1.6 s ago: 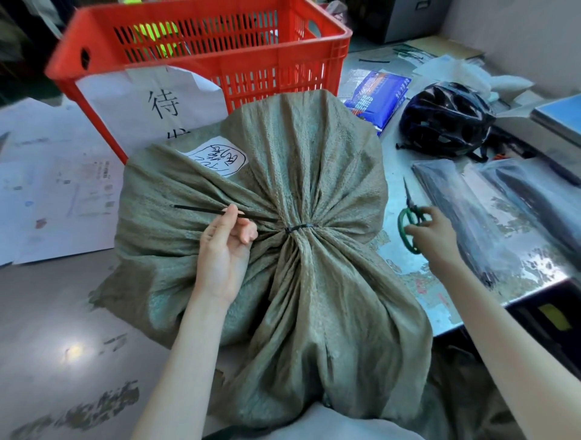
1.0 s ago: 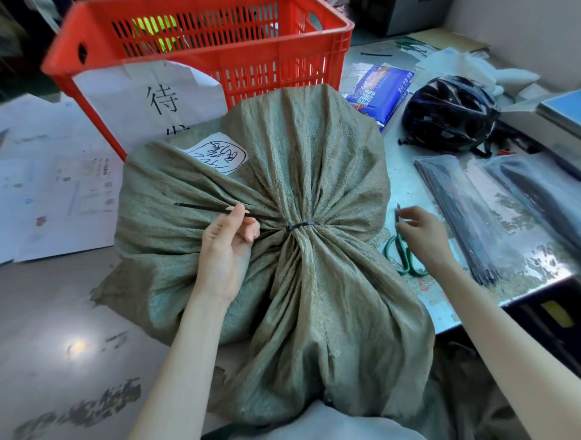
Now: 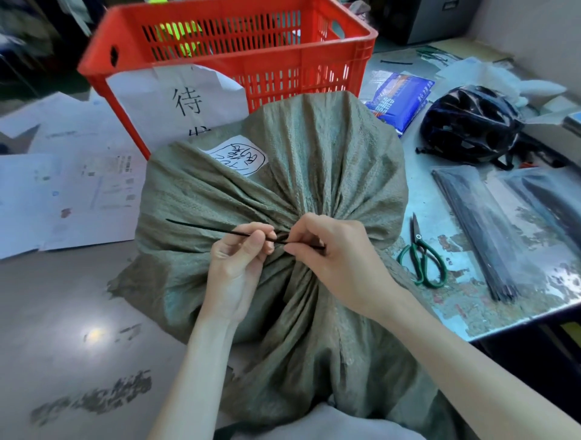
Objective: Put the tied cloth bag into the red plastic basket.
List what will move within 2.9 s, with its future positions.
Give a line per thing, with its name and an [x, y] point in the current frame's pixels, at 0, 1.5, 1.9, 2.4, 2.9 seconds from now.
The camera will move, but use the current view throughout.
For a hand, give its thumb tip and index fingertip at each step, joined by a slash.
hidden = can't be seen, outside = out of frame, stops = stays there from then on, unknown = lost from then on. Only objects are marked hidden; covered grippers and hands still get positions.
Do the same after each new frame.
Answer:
black zip tie tail: [245, 235] outside outside hidden hidden
left hand: [267, 233]/[272, 230] outside outside outside [22, 417]/[25, 395]
right hand: [287, 244]/[292, 244] outside [40, 421]/[33, 431] [40, 418]/[35, 426] [80, 355]/[70, 360]

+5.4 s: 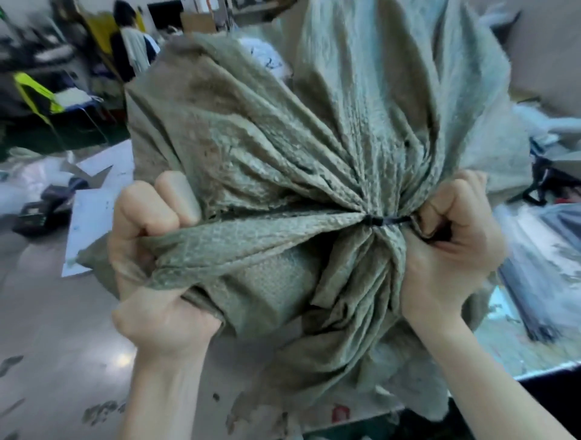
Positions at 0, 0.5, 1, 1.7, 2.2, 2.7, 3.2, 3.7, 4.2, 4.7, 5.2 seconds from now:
olive green cloth bag: hidden hidden [298, 34] [286, 63] [281, 79] [281, 108] [299, 159] [306, 149] [292, 122] [277, 108] [281, 94]

